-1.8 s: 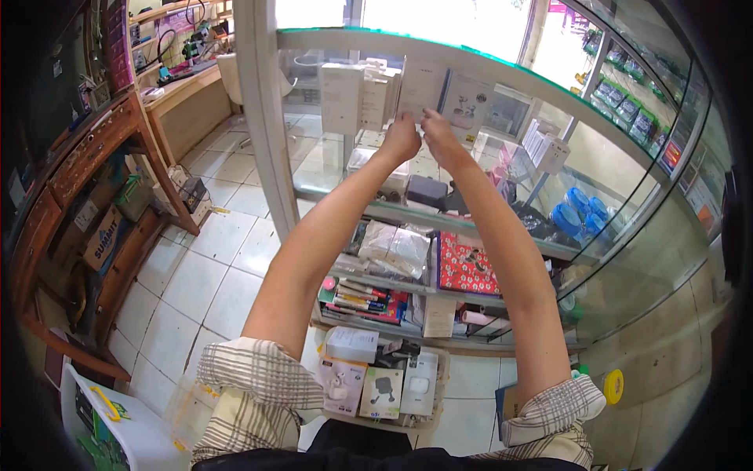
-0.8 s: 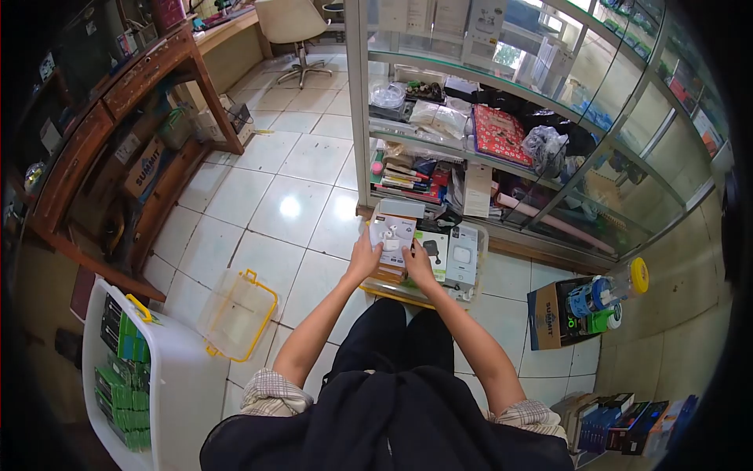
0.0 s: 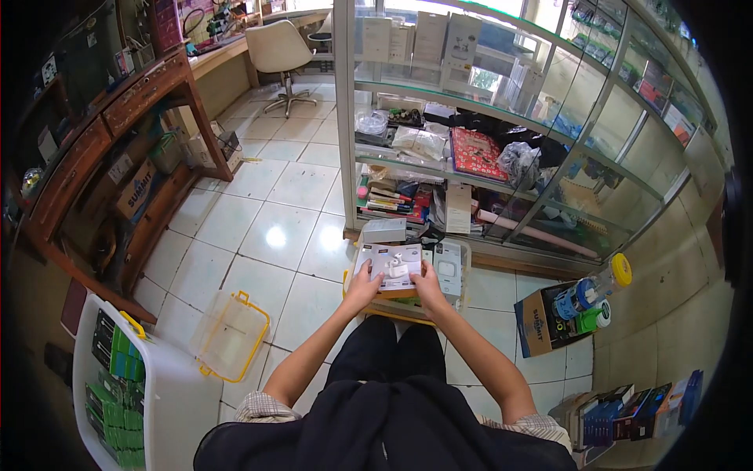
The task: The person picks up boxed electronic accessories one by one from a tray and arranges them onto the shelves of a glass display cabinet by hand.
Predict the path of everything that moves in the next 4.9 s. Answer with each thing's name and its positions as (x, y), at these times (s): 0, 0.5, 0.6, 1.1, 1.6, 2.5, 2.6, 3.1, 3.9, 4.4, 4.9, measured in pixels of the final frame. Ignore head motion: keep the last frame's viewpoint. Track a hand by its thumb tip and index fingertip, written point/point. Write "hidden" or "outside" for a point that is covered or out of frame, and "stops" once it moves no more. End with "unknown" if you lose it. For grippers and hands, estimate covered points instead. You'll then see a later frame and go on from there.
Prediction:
orange and white earbuds box: (392, 266) (449, 183) (453, 172) (435, 167) (464, 80) (411, 48) (399, 45) (382, 40) stops
left hand: (382, 273)/(368, 261) (404, 187)/(422, 182) (411, 178)/(436, 175) (419, 173)/(429, 163) (445, 104)/(430, 70) (392, 69)/(381, 43) (386, 68)/(369, 45) (379, 69)/(367, 49) (387, 62)/(377, 51) (405, 144)/(404, 128) (372, 227)/(358, 229)
right hand: (409, 273)/(419, 259) (484, 199)/(484, 177) (489, 188)/(485, 169) (457, 184)/(453, 170) (492, 119)/(499, 101) (426, 70)/(434, 58) (413, 65)/(421, 54) (395, 56)/(406, 50) (392, 70)/(404, 53) (430, 135)/(432, 120) (399, 225)/(414, 231)

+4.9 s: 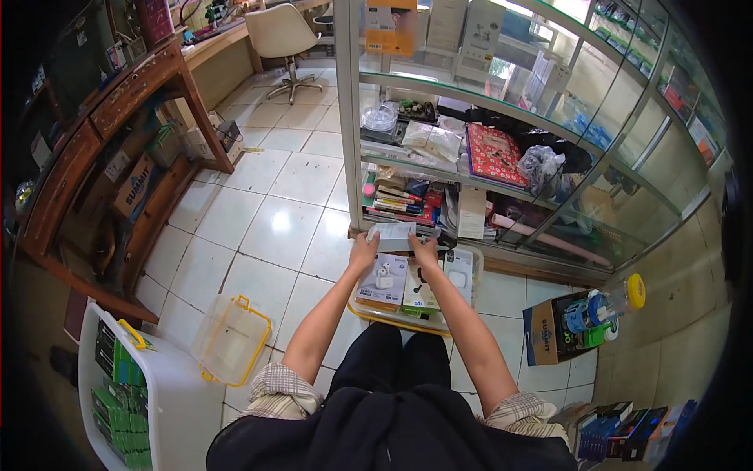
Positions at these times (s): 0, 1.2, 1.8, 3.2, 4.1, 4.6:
white Samsung box: (392, 237) (429, 49) (388, 35) stops
orange and white earbuds box: (384, 279) (384, 279) (384, 279) (384, 279) (382, 279) (421, 221)
left hand: (378, 234)/(364, 233) (424, 90)/(384, 55) (399, 62)/(389, 38) (401, 184)/(392, 154) (366, 283)/(357, 278) (388, 234)/(404, 223)
right hand: (408, 233)/(424, 238) (469, 45)/(471, 31) (414, 33)/(414, 15) (422, 180)/(421, 165) (389, 293)/(409, 277) (424, 245)/(449, 212)

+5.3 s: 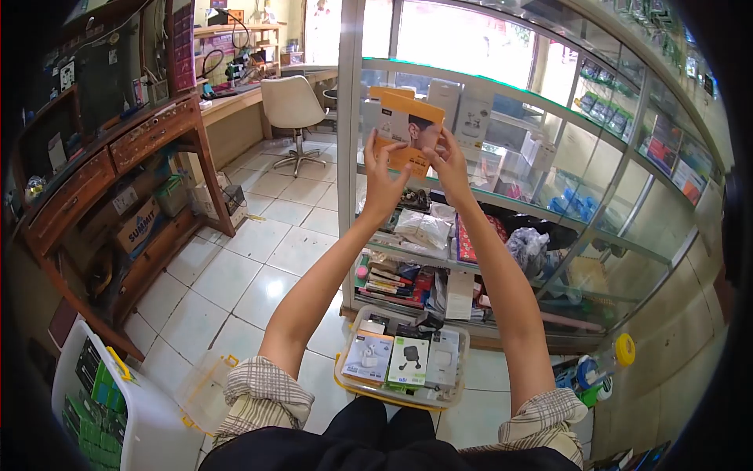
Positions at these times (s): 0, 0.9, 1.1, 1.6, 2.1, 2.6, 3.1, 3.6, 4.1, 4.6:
orange and white earbuds box: (408, 135) (385, 124) stops
white earphone box: (444, 358) (444, 358) (444, 358) (444, 358) (443, 357) (447, 357) (451, 353) (467, 278) (470, 142) (451, 119)
left hand: (409, 165)/(404, 145) (397, 159)/(374, 141) (396, 161)/(375, 144) (403, 257)/(397, 232) (432, 375)/(429, 354) (441, 364)/(427, 351) (443, 337)/(427, 331) (451, 280)/(439, 249) (458, 147)/(445, 124) (437, 131)/(428, 105)
right hand: (423, 148)/(437, 127) (407, 144)/(415, 126) (407, 150)/(413, 137) (445, 241)/(446, 229) (444, 373)/(460, 360) (450, 372)/(462, 362) (453, 371)/(468, 346) (484, 275)/(500, 248) (474, 170)/(491, 146) (458, 138)/(470, 121)

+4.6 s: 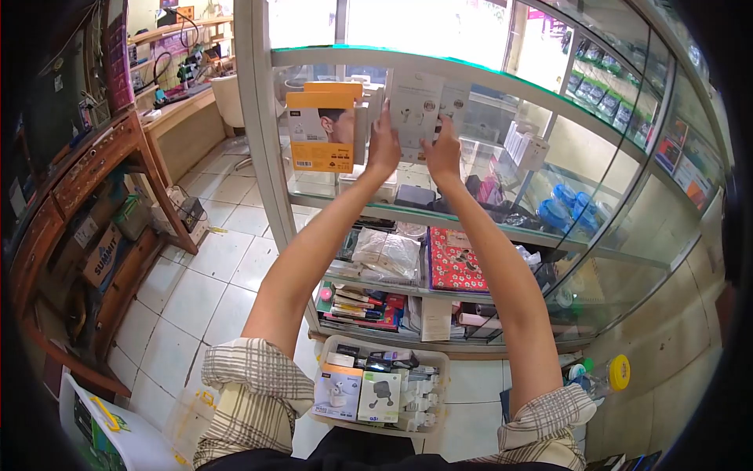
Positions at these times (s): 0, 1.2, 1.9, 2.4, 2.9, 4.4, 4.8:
white earphone box: (414, 115) (399, 106) stops
left hand: (397, 132)/(383, 99) (403, 147)/(392, 115) (404, 150)/(406, 129) (409, 148)/(404, 121) (414, 169)/(400, 147) (318, 391)/(314, 385) (305, 391)/(316, 386)
right hand: (425, 140)/(441, 117) (413, 135)/(415, 119) (431, 135)/(449, 113) (430, 135)/(448, 110) (438, 152)/(461, 134) (329, 417)/(319, 397) (324, 423)/(314, 402)

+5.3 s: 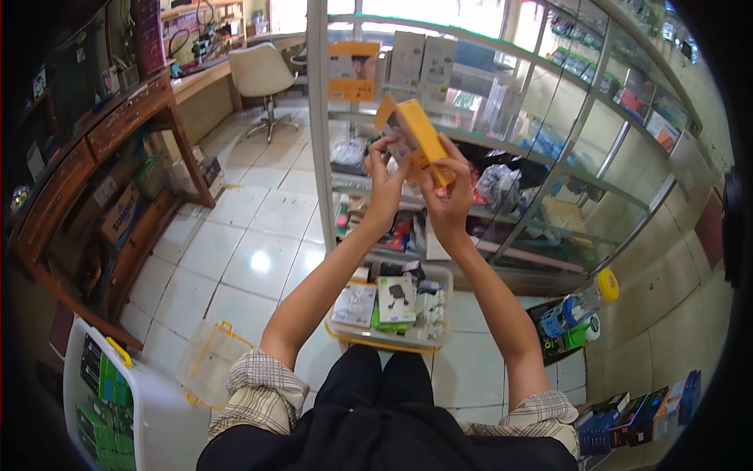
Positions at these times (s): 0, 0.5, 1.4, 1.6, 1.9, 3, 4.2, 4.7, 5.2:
orange and white earbuds box: (414, 141) (426, 79) (408, 69) (402, 67) (403, 67) hidden (398, 71) stops
orange and white earbuds box: (355, 305) (355, 305) (355, 305) (355, 305) (355, 305) (357, 304) (342, 276) (369, 128) (429, 79)
left hand: (411, 163)/(394, 140) (416, 88)/(412, 74) (397, 89)/(398, 78) (398, 92)/(396, 88) (400, 95)/(397, 86) (344, 296)/(338, 282) (329, 268)/(330, 264) (346, 128)/(358, 113) (426, 102)/(429, 81)
right hand: (426, 175)/(439, 160) (440, 100)/(453, 89) (423, 78)/(434, 66) (419, 77)/(427, 65) (422, 81)/(426, 72) (367, 303)/(370, 285) (354, 305)/(344, 267) (381, 184)/(381, 125) (440, 101)/(454, 82)

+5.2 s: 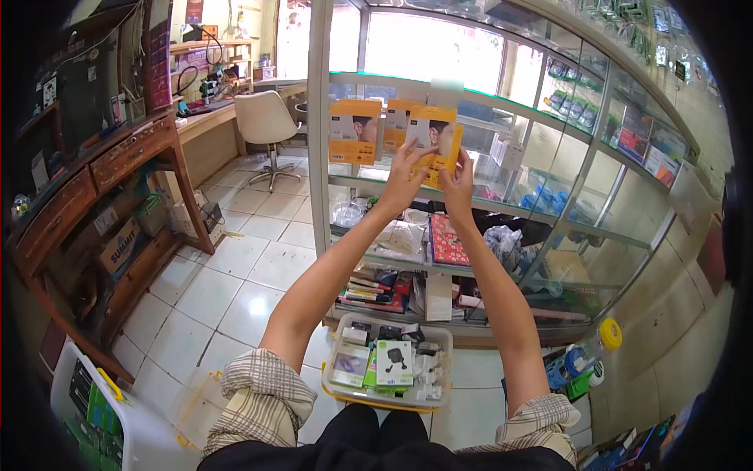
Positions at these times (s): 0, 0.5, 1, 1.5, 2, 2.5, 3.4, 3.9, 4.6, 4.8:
orange and white earbuds box: (431, 146) (413, 133) (407, 130) stops
green and white earbuds box: (394, 363) (394, 363) (394, 363) (394, 363) (394, 363) (393, 361) (440, 244) (450, 143) (441, 136) (441, 135)
left hand: (427, 170)/(431, 148) (419, 158)/(408, 143) (410, 161)/(394, 142) (409, 163)/(391, 140) (390, 203)/(394, 193) (384, 366)/(374, 352) (413, 254)/(417, 220) (437, 147)/(430, 138) (433, 154)/(428, 136) (436, 156)/(428, 137)
right hand: (441, 168)/(456, 147) (426, 145)/(435, 131) (418, 143)/(427, 138) (415, 143)/(424, 138) (428, 194)/(432, 180) (402, 369)/(415, 356) (471, 270)/(465, 242) (464, 150)/(473, 140) (447, 143)/(460, 133) (446, 145)/(460, 132)

